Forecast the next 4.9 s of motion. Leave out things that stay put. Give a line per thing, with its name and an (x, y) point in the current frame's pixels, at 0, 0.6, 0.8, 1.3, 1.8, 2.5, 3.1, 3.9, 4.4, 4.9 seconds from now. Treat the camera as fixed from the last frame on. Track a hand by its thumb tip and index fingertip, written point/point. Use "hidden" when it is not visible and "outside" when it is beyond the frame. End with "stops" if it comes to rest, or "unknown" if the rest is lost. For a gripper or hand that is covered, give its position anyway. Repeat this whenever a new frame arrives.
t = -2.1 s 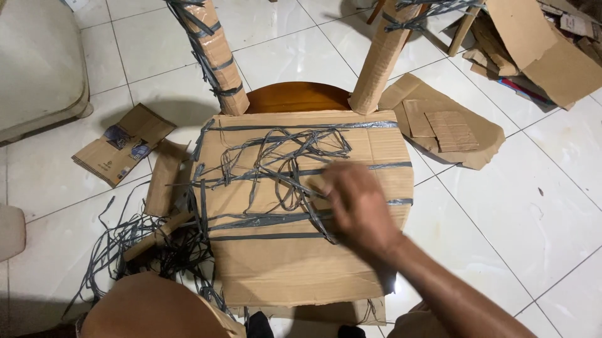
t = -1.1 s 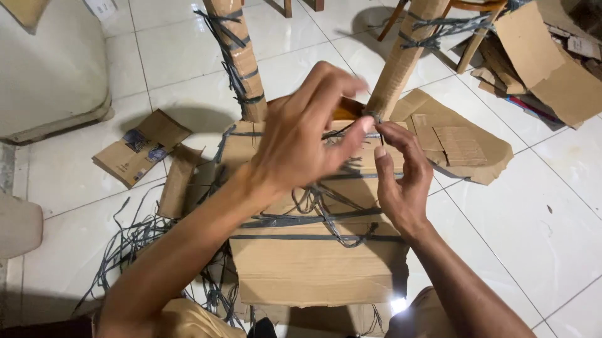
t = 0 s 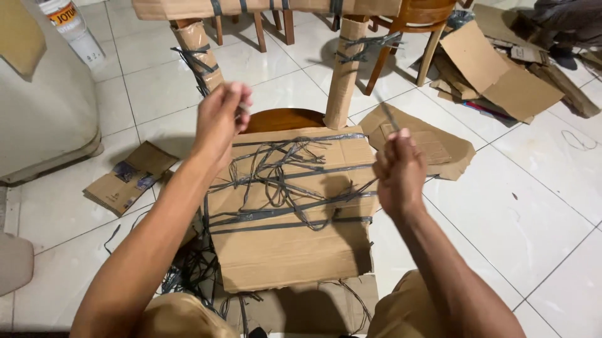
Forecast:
dark grey plastic twine piece: (397, 139) (309, 167) (323, 158) (350, 166) (345, 176) (429, 163) (321, 180) (411, 141) (354, 76) (355, 68)
left hand: (239, 85)/(251, 93) (270, 126)/(294, 139) (251, 120)/(275, 131) (305, 147)/(320, 167) (346, 179)/(348, 204) (317, 244)/(317, 262) (320, 172)/(322, 178) (252, 122)/(258, 126) (329, 66)/(330, 75) (322, 66)/(323, 65)
right hand: (403, 130)/(389, 138) (333, 177)/(326, 189) (365, 171)/(354, 181) (385, 154)/(373, 157) (351, 174)/(339, 174) (432, 153)/(432, 155) (327, 196)/(326, 193) (406, 129)/(403, 130) (356, 71)/(350, 71) (365, 70)/(362, 65)

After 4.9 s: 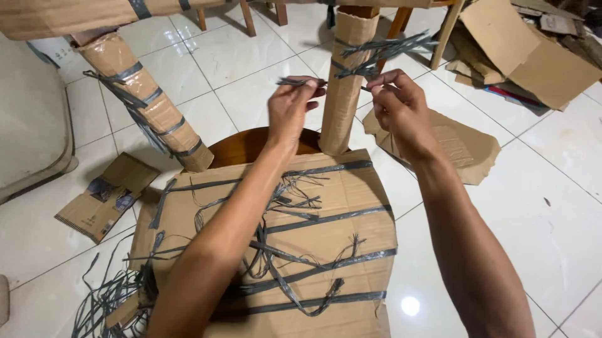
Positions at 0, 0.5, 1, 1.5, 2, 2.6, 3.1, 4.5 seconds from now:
dark grey plastic twine piece: (361, 88) (361, 96) (337, 104) (342, 99) (338, 102) (335, 110) (340, 108) (340, 111)
left hand: (316, 84)/(316, 82) (319, 106)/(319, 109) (338, 119)/(337, 126) (329, 104)/(333, 98) (313, 108)/(307, 106) (331, 142)/(326, 143) (353, 141)/(351, 141) (338, 107)/(336, 101)
right hand: (376, 89)/(371, 82) (379, 115)/(367, 106) (334, 133)/(329, 125) (376, 101)/(368, 87) (361, 99)/(355, 97) (345, 102)/(344, 101) (337, 118)/(334, 105) (346, 106)/(344, 103)

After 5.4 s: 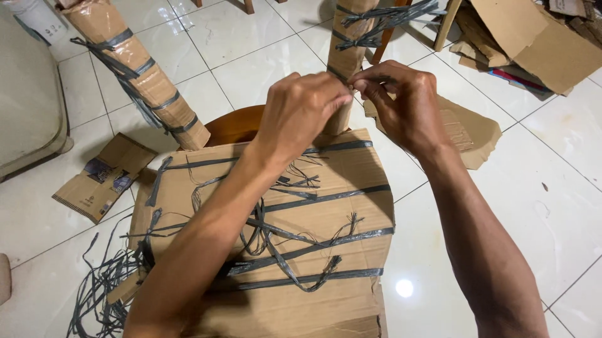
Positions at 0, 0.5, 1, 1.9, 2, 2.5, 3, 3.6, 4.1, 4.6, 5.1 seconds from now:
dark grey plastic twine piece: (346, 83) (355, 84) (357, 77) (353, 83) (356, 83) (350, 89) (360, 75) (351, 72) stops
left hand: (345, 95)/(341, 95) (346, 82)/(347, 79) (356, 69)/(351, 94) (348, 98)/(348, 93) (348, 89)/(347, 96) (351, 99)/(346, 94) (359, 75)/(366, 87) (336, 70)/(337, 71) (341, 78)/(339, 70) (356, 77)/(356, 70) (335, 61)/(335, 61)
right hand: (360, 86)/(356, 81) (362, 89)/(360, 87) (359, 83)/(359, 81) (364, 84)/(365, 83) (366, 83)/(366, 82) (360, 85)/(359, 85) (368, 74)/(367, 75) (371, 80)/(373, 82) (386, 69)/(394, 76) (376, 66)/(373, 59) (363, 72)/(360, 68)

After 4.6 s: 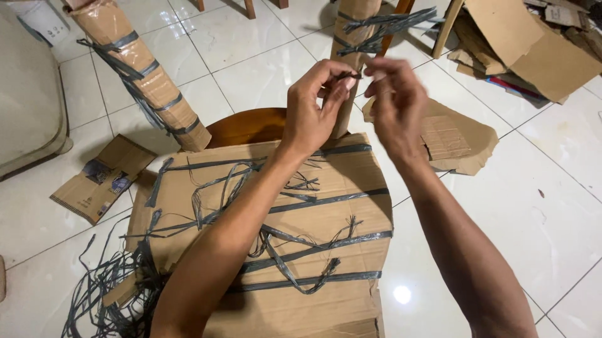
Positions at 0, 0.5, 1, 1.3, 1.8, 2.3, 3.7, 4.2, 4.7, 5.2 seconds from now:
dark grey plastic twine piece: (354, 77) (355, 77) (349, 78) (350, 81) (358, 72) (344, 84) (348, 77) (338, 83) stops
dark grey plastic twine piece: (305, 241) (305, 241) (305, 241) (305, 241) (305, 241) (305, 241) (305, 241) (305, 241) (305, 241) (319, 245)
left hand: (355, 83)/(355, 76) (335, 67)/(335, 67) (322, 68)/(319, 77) (357, 95)/(349, 97) (358, 69)/(353, 68) (343, 78)/(344, 75) (332, 69)/(332, 70) (254, 157)/(251, 144) (220, 205)/(221, 195) (229, 208)/(231, 203)
right hand: (374, 72)/(371, 66) (361, 78)/(359, 74) (365, 74)/(361, 72) (348, 75)/(348, 67) (355, 81)/(352, 80) (349, 84)/(352, 83) (361, 79)/(366, 79) (482, 69)/(488, 64) (318, 302)/(311, 290) (332, 273)/(324, 252)

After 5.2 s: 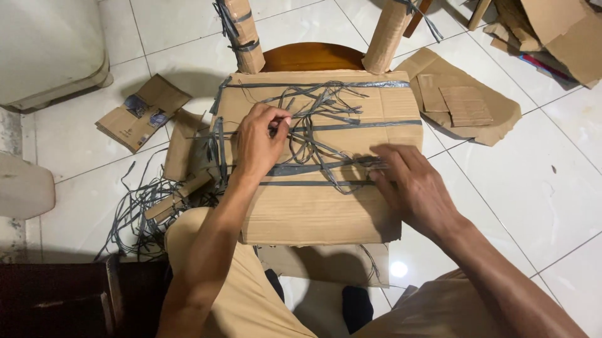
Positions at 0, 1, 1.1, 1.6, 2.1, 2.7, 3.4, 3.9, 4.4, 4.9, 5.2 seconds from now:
dark grey plastic twine piece: (362, 161) (416, 90) (414, 90) (294, 158) (311, 139) (287, 128) (338, 163) (458, 113) (407, 52) (396, 48) (396, 45)
left hand: (286, 123)/(288, 118) (277, 117)/(281, 125) (284, 121)/(285, 126) (254, 119)/(283, 132) (215, 98)/(239, 122) (182, 89)/(213, 109) (321, 131)/(326, 159) (366, 67)/(354, 47) (399, 54)/(383, 35) (381, 57)/(380, 23) (372, 14)/(376, 17)
right hand: (375, 178)/(371, 159) (419, 90)/(410, 97) (415, 94)/(407, 101) (321, 177)/(321, 182) (400, 178)/(393, 175) (444, 134)/(446, 125) (359, 166)/(341, 150) (463, 99)/(452, 99) (411, 34)/(401, 36) (383, 32)/(384, 28) (386, 34)/(383, 28)

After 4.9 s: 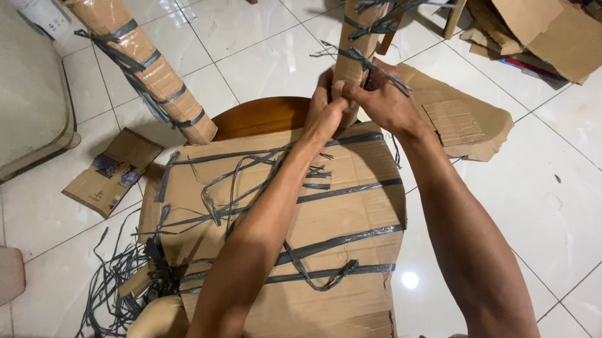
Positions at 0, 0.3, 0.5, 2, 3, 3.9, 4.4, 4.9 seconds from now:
dark grey plastic twine piece: (363, 92) (362, 89) (363, 86) (348, 99) (344, 92) (346, 90) (360, 109) (339, 100)
left hand: (347, 106)/(342, 66) (327, 64)/(337, 60) (330, 71)/(339, 60) (336, 100)/(341, 87) (335, 101)/(338, 95) (332, 111)/(335, 103) (354, 118)/(355, 122) (334, 82)/(347, 78)
right hand: (342, 88)/(344, 79) (345, 89)/(343, 78) (345, 87)/(345, 76) (361, 108)/(357, 108) (366, 96)/(361, 83) (362, 84)/(361, 82) (340, 100)/(347, 95) (347, 95)/(345, 93)

